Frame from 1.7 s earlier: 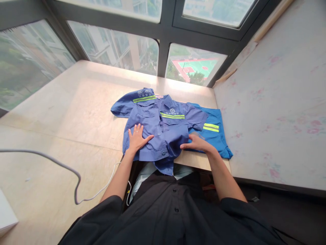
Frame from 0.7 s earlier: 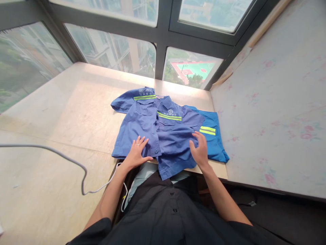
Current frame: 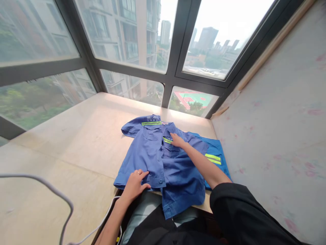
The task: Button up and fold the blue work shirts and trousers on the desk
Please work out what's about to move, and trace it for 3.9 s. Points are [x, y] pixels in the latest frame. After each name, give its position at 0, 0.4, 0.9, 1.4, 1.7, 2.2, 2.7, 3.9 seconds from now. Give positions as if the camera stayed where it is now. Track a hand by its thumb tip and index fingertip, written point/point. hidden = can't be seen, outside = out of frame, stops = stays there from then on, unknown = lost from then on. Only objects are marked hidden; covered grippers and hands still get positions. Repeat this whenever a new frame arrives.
left hand: [150, 185]/[149, 174] [154, 180]/[150, 173] [148, 172]/[146, 178] [148, 173]/[145, 179] [155, 163]/[151, 158] [161, 159]/[161, 155] [159, 156]/[161, 157] [142, 139]/[140, 137]
right hand: [172, 143]/[169, 134] [170, 137]/[167, 130] [170, 129]/[168, 128] [173, 121]/[171, 119] [166, 130]/[161, 127] [161, 127]/[160, 126] [155, 124]/[158, 125] [162, 129]/[162, 123]

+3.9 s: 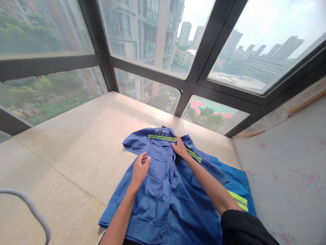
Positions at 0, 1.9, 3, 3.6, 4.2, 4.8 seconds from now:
left hand: [149, 157]/[147, 153] [133, 144]/[125, 144] [120, 137]/[115, 137] [130, 162]/[129, 166] [130, 164]/[127, 169] [127, 175]/[119, 182]
right hand: [172, 143]/[173, 136] [175, 145]/[174, 139] [174, 145]/[174, 140] [168, 145]/[170, 141] stops

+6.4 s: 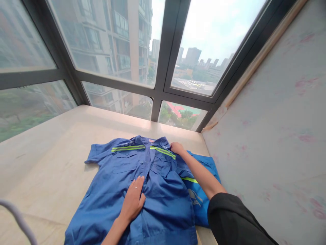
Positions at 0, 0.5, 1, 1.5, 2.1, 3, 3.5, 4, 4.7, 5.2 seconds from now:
blue-purple short-sleeved work shirt with reflective stripes: [143, 182] [142, 182] [141, 183] [140, 183] [139, 183] [146, 186] [147, 188] [143, 184] [146, 186] [146, 185]
left hand: [140, 193]/[145, 177] [144, 192]/[147, 182] [140, 191]/[144, 181] [138, 191]/[144, 182] [184, 209]/[175, 196] [172, 238]/[178, 235] [159, 208]/[160, 200] [146, 211]/[145, 192] [147, 213]/[145, 194] [142, 212]/[145, 195]
right hand: [171, 150]/[170, 149] [172, 140]/[171, 138] unknown

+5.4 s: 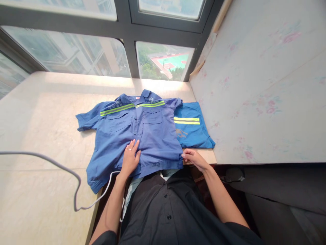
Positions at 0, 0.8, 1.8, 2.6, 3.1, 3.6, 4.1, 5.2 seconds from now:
blue-purple short-sleeved work shirt with reflective stripes: [137, 132] [134, 133] [136, 135] [138, 135] [138, 135] [139, 134] [138, 126] [134, 125]
left hand: [139, 151]/[139, 141] [141, 152]/[140, 141] [143, 153]/[139, 140] [140, 170]/[143, 155] [131, 164]/[131, 156] [135, 142]/[130, 135] [133, 135]/[129, 128] [143, 156]/[134, 140]
right hand: [181, 156]/[183, 158] [157, 174]/[156, 152] [183, 157]/[186, 152] [149, 159]/[145, 150] [144, 143]/[143, 135] [135, 116]/[138, 109] [137, 108]/[138, 102] [182, 125]/[183, 119]

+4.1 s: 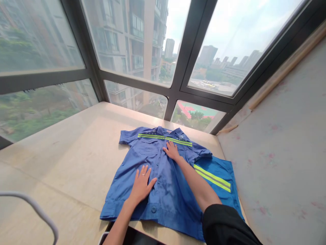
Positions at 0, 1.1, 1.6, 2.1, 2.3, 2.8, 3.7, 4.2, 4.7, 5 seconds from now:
blue-purple short-sleeved work shirt with reflective stripes: [160, 169] [158, 167] [160, 169] [159, 172] [159, 172] [161, 176] stops
left hand: [154, 179]/[152, 169] [157, 216]/[153, 187] [149, 221]/[155, 202] [141, 212]/[143, 205] [143, 211]/[145, 205] [150, 211]/[148, 209] [161, 218]/[162, 215] [161, 217]/[163, 215] [163, 216]/[163, 213] [162, 214]/[161, 211]
right hand: [164, 148]/[166, 143] [210, 187]/[211, 178] [193, 202]/[190, 191] [150, 228]/[152, 207] [152, 221]/[153, 216] [198, 209]/[194, 212] [173, 206]/[174, 202] [168, 212]/[168, 206] [168, 210]/[166, 204] [171, 215]/[167, 208]

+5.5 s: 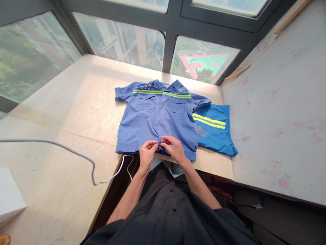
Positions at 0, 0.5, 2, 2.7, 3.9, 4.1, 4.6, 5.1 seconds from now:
left hand: [159, 143]/[157, 142] [161, 144]/[158, 142] [156, 148]/[154, 152] [156, 156]/[150, 157] [130, 147]/[122, 143] [142, 140]/[139, 133] [153, 135]/[155, 128] [155, 137]/[157, 132]
right hand: [161, 143]/[160, 139] [164, 142]/[161, 142] [172, 138]/[174, 140] [189, 138]/[188, 138] [200, 150]/[204, 153] [190, 139]/[190, 141] [161, 136]/[155, 133] [159, 134]/[157, 135]

